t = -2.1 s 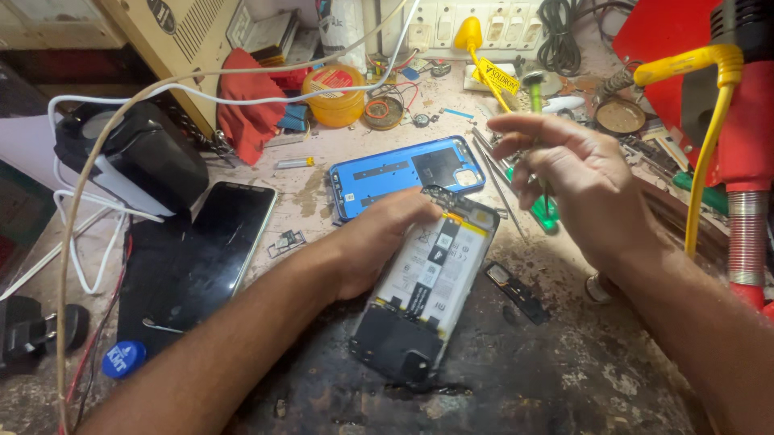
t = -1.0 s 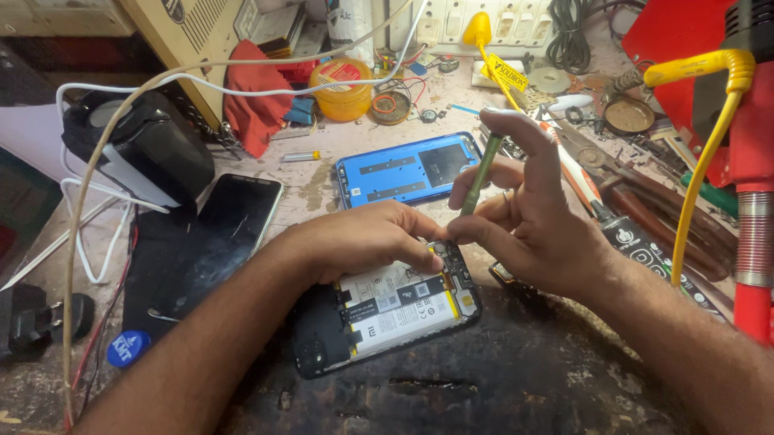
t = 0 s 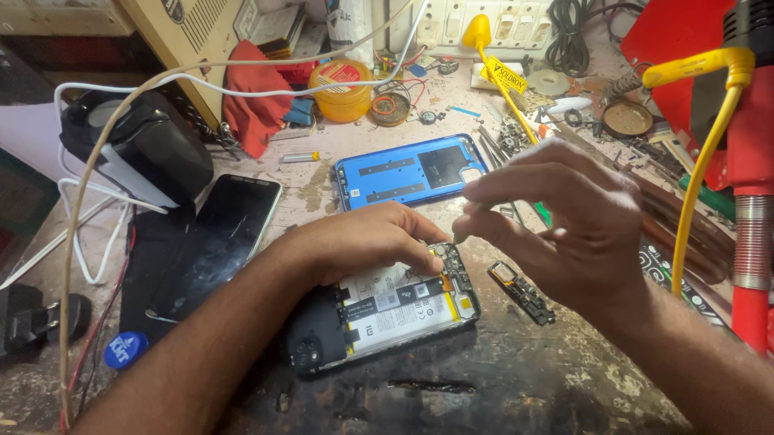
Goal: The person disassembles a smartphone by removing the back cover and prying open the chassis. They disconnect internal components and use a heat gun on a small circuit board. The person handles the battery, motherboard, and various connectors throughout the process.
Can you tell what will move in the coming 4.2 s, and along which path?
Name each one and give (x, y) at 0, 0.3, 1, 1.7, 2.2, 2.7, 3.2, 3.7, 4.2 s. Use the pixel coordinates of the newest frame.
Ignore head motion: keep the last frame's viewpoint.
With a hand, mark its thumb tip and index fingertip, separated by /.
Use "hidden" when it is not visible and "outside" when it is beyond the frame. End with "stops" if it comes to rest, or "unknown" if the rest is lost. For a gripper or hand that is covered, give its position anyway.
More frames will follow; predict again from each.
opened smartphone chassis with white battery: (382, 311) (379, 311) (384, 309) (385, 309) (385, 309) (394, 308) (405, 316) stops
slim lime-green precision screwdriver: (474, 211) (474, 206) (482, 203) (477, 217) (494, 191) (513, 149) (489, 154) (490, 157) (501, 144)
left hand: (435, 271)/(459, 261) (437, 273)/(461, 264) (438, 272)/(460, 262) (437, 273)/(461, 265) (438, 272)/(460, 263) (451, 271)/(450, 243) (460, 281)/(465, 251) (455, 262)/(448, 250) (433, 188)/(423, 179)
right hand: (468, 217)/(475, 186) (465, 216)/(451, 186) (484, 210)/(463, 175) (472, 218)/(459, 202) (513, 182)/(496, 140) (537, 134)/(544, 111) (506, 150)/(504, 131) (511, 144)/(509, 126) (525, 130)/(532, 115)

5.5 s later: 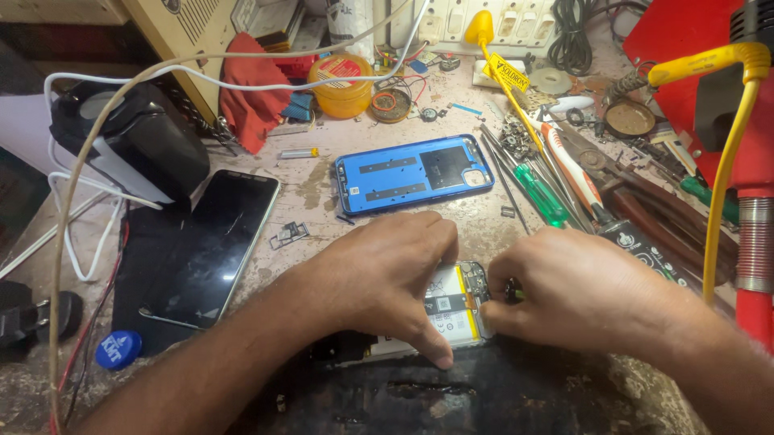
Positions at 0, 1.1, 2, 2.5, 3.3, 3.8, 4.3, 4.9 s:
opened smartphone chassis with white battery: (405, 314) (411, 278) (408, 279) (409, 279) (411, 279) (410, 279) (407, 284) (385, 304)
slim lime-green precision screwdriver: (516, 291) (553, 169) (529, 164) (525, 167) (521, 166) (508, 212) (509, 211) (540, 185)
small charging-port circuit board: (476, 280) (476, 280) (476, 280) (476, 280) (476, 280) (450, 207) (453, 210) (476, 173)
left hand: (442, 362)/(438, 266) (464, 270)/(419, 211) (466, 270)/(418, 204) (474, 260)/(418, 200) (467, 231)/(421, 217) (460, 229)/(422, 206) (437, 212)/(446, 184) (445, 235)/(432, 235)
right hand: (482, 317)/(511, 307) (572, 123)/(584, 96) (521, 157)/(560, 109) (521, 157)/(554, 115) (521, 156)/(550, 118) (462, 226)/(474, 222) (468, 218)/(476, 208) (486, 178)/(491, 172)

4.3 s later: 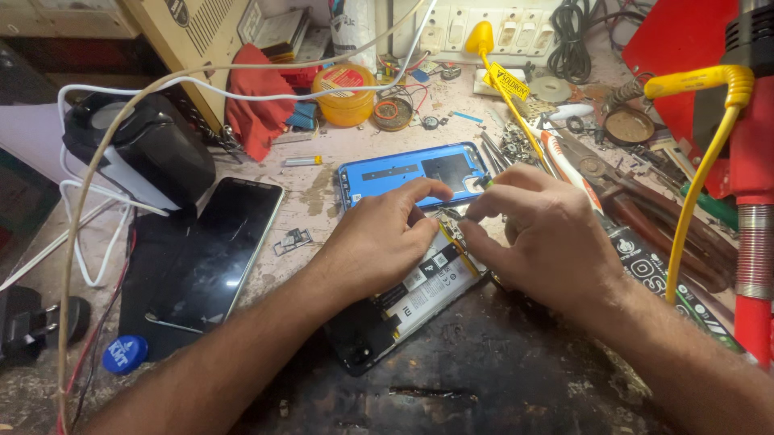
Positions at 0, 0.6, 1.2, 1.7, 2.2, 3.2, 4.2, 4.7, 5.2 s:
opened smartphone chassis with white battery: (406, 290) (385, 310) (335, 315) (335, 315) (335, 315) (335, 315) (335, 315) (363, 318) (344, 215)
slim lime-green precision screwdriver: (505, 217) (535, 193) (515, 203) (499, 212) (496, 216) (487, 183) (461, 227) stops
small charging-port circuit board: (451, 217) (473, 181) (460, 202) (451, 225) (443, 247) (434, 251) (444, 262) (447, 256) (449, 257)
left hand: (435, 219)/(444, 192) (444, 242)/(431, 241) (408, 270)/(398, 261) (441, 229)/(433, 225) (436, 244)/(439, 237) (418, 250)/(424, 238) (427, 265)/(420, 254) (341, 383)/(399, 252) (327, 283)/(386, 156)
right hand: (466, 225)/(473, 215) (483, 186)/(488, 180) (478, 207)/(475, 206) (464, 222)/(456, 216) (473, 222)/(464, 224) (505, 216)/(472, 192) (459, 271)/(460, 250) (469, 259)/(453, 244) (470, 260)/(455, 246)

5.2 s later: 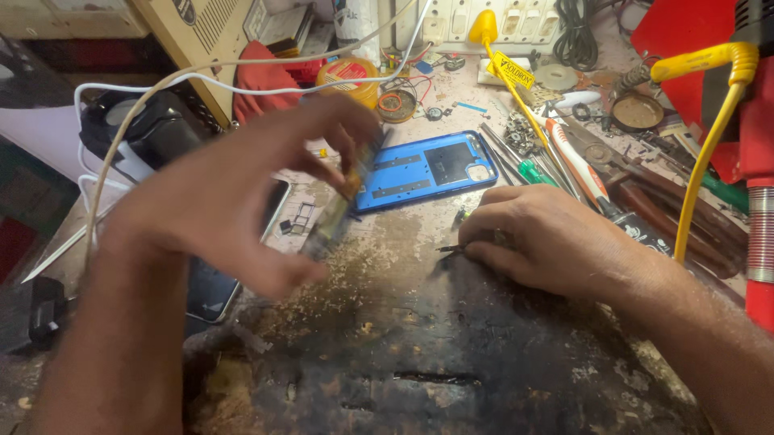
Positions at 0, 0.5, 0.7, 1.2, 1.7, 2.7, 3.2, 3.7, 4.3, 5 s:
opened smartphone chassis with white battery: (339, 205) (397, 326) (390, 317) (336, 284) stops
slim lime-green precision screwdriver: (464, 216) (462, 217) (464, 220) (457, 223) (511, 229) (486, 241) stops
small charging-port circuit board: (451, 249) (456, 250) (450, 252) (447, 241) (444, 231) (441, 266) (435, 264) (448, 353) (451, 319) (443, 323)
red heat gun with black nozzle: (759, 114) (759, 114) (759, 114) (759, 114) (759, 114) (759, 114) outside (728, 117) (621, 172) (599, 190)
left hand: (323, 272)/(382, 148) (372, 369)/(426, 288) (376, 359)/(417, 282) (448, 270)/(425, 203) (442, 246)/(434, 239) (425, 274)/(428, 257) (424, 269)/(434, 233) (421, 339)/(433, 328) (436, 330)/(425, 309) (425, 334)/(416, 309)
right hand: (471, 252)/(457, 238) (472, 254)/(457, 238) (474, 255)/(456, 240) (466, 247)/(455, 232) (458, 235)/(457, 222) outside (755, 140)/(756, 121) outside (752, 120)/(623, 145) (700, 142)/(597, 152)

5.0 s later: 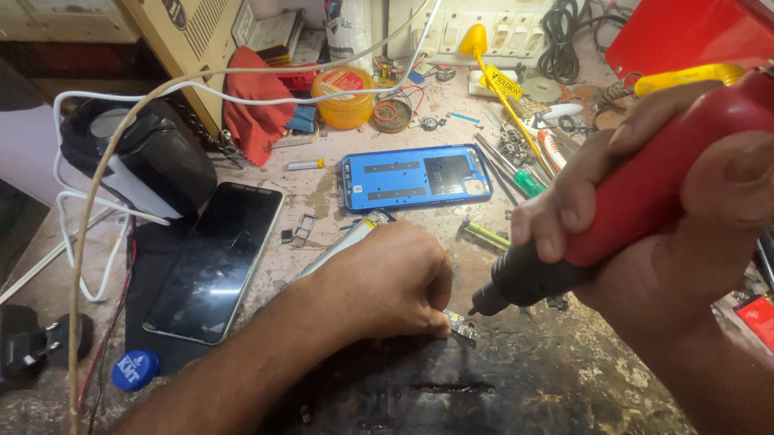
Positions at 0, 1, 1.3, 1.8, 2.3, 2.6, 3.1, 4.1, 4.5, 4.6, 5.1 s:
small charging-port circuit board: (458, 325) (464, 318) (464, 322) (458, 326) (458, 326) (458, 327) (461, 318) (457, 302) (456, 296) (458, 294) (454, 287)
red heat gun with black nozzle: (635, 193) (636, 196) (631, 218) (635, 228) (619, 231) (637, 229) (642, 215) (620, 234) (628, 245) (626, 244) (629, 226)
left hand: (441, 337)/(430, 313) (444, 327)/(428, 310) (444, 331)/(428, 309) (447, 432)/(466, 404) outside (445, 351)/(438, 318) (444, 331)/(438, 308) (451, 318)/(440, 300) (453, 310)/(441, 292) (454, 306)/(442, 290) (447, 299)/(438, 281)
right hand: (745, 150)/(623, 158) (770, 169)/(620, 163) (759, 186)/(617, 165) (769, 178)/(617, 170) (757, 193)/(610, 170) outside/(622, 167) (771, 179)/(627, 162) (650, 172)/(618, 236) (670, 237)/(651, 255) (676, 223)/(649, 254) (726, 248)/(660, 207)

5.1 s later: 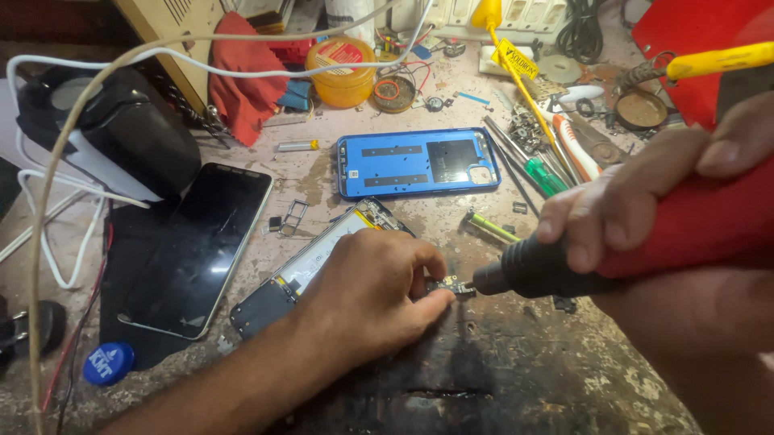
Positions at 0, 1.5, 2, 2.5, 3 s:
red heat gun with black nozzle: (659, 236) (686, 220) (710, 221) (711, 229) (687, 232)
right hand: outside/(696, 213) outside/(688, 197) outside/(708, 192) outside/(715, 198) outside/(695, 198)

